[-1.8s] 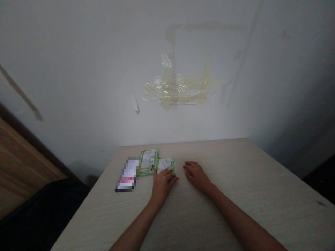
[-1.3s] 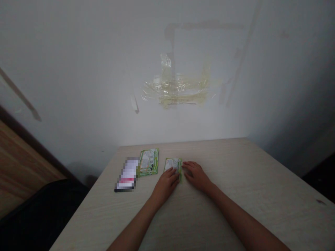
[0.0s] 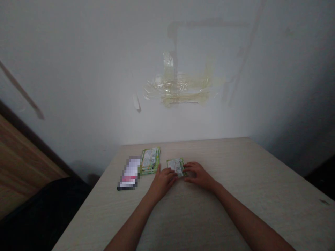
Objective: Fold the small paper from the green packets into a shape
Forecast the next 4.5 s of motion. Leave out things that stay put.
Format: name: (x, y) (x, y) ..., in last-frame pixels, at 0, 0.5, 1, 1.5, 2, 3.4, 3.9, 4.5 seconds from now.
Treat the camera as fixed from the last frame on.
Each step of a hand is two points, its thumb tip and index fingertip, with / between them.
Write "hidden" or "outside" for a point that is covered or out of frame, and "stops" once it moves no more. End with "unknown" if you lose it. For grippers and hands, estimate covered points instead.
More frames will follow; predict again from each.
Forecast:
left hand: (176, 178)/(178, 175) (175, 174)/(176, 163) (175, 173)/(176, 172) (175, 177)/(179, 173) (178, 179)/(181, 173) (174, 176)/(176, 173) stops
right hand: (185, 180)/(183, 172) (188, 171)/(186, 170) (188, 170)/(185, 163) (185, 175)/(182, 174) (186, 173)/(184, 166) (186, 174)/(182, 166) (185, 174)/(180, 167) (184, 175)/(179, 168)

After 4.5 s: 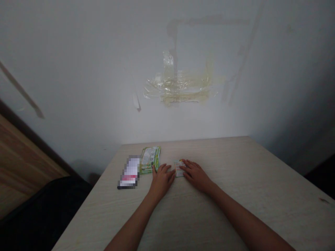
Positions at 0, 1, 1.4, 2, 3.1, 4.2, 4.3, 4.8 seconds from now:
left hand: (174, 175)/(176, 172) (174, 174)/(176, 172) (175, 174)/(176, 172) (175, 174)/(175, 173) (176, 173)/(178, 169) (181, 173)/(182, 165) stops
right hand: (184, 174)/(179, 167) (185, 175)/(180, 168) (187, 171)/(181, 167) (187, 172)/(181, 167) (186, 171)/(182, 165) (188, 171)/(185, 170) (189, 169)/(184, 168) (188, 164)/(184, 161)

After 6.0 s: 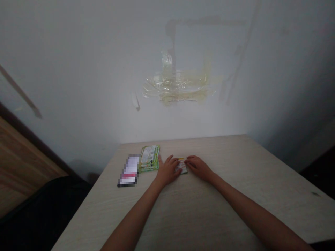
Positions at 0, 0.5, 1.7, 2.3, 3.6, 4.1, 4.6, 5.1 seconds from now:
right hand: (188, 164)/(184, 163) (189, 167)/(186, 162) (191, 171)/(185, 168) (189, 169)/(186, 168) (185, 159)/(184, 157) (185, 161)/(184, 160) (186, 165)/(185, 164) (189, 172)/(186, 171)

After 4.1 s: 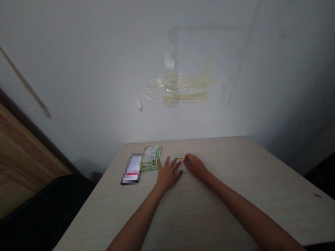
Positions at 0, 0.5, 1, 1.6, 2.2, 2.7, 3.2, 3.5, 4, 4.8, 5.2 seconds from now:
right hand: (186, 162)/(185, 161) (187, 165)/(186, 165) (190, 172)/(187, 171) (191, 174)/(187, 172) (191, 172)/(188, 171) (188, 168)/(187, 168) (187, 163)/(186, 162) (185, 160)/(185, 159) (185, 158)/(185, 157) (186, 160)/(185, 160) (187, 163)/(185, 163)

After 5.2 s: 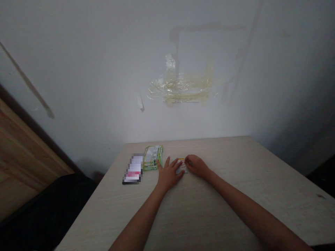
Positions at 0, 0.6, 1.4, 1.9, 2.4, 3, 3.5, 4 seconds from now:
right hand: (188, 163)/(186, 163) (192, 171)/(188, 171) (193, 174)/(190, 174) (192, 172)/(189, 171) (190, 165)/(187, 164) (187, 159)/(186, 159) (187, 158)/(185, 158) (187, 165)/(184, 159)

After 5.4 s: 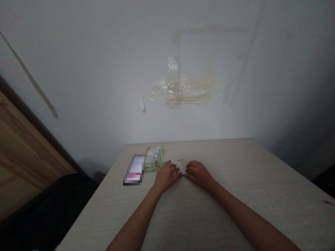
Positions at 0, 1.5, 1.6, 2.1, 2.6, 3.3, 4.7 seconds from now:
left hand: (181, 173)/(180, 171) (183, 176)/(183, 166) (183, 177)/(183, 168) (183, 177)/(183, 167) (183, 175)/(183, 170) (181, 170)/(181, 164) (180, 172)/(183, 169)
right hand: (186, 175)/(186, 173) (192, 172)/(187, 167) (192, 174)/(188, 168) (191, 175)/(187, 169) (190, 174)/(187, 171) (190, 170)/(189, 168) (188, 170)/(186, 168)

